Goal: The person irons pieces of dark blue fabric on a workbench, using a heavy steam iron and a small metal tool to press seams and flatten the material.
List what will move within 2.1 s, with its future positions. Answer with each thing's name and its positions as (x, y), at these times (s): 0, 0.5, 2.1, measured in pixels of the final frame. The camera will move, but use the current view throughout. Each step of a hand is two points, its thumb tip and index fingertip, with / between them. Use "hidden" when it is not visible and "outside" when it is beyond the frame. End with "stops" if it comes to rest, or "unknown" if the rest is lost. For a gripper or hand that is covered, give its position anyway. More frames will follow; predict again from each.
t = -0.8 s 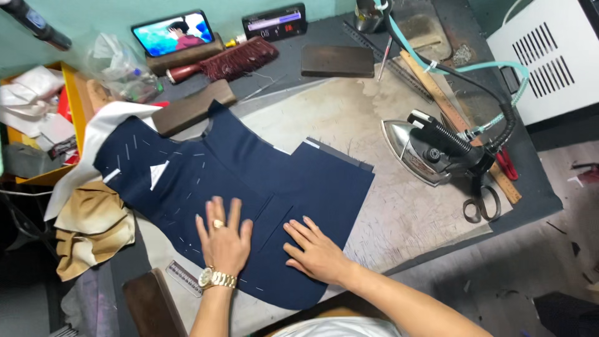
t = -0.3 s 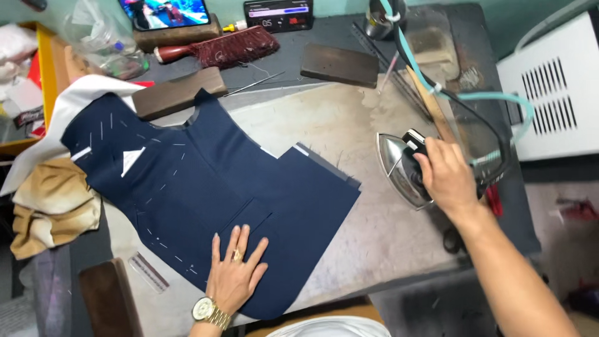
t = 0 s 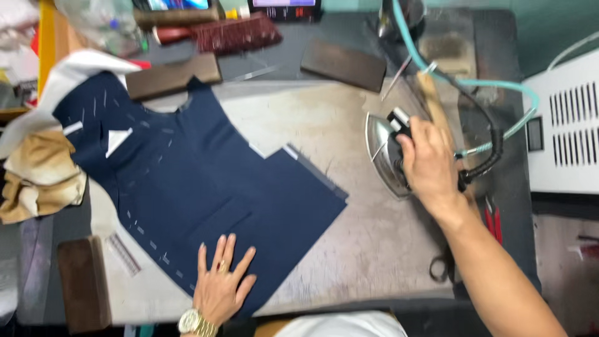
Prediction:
steam iron with black handle: (401, 157) (406, 152) (462, 50)
left hand: (255, 271)/(255, 244) (263, 271)/(259, 245) (102, 285)/(92, 274)
right hand: (402, 134)/(410, 118) (285, 250)/(287, 239) (456, 24)/(475, 11)

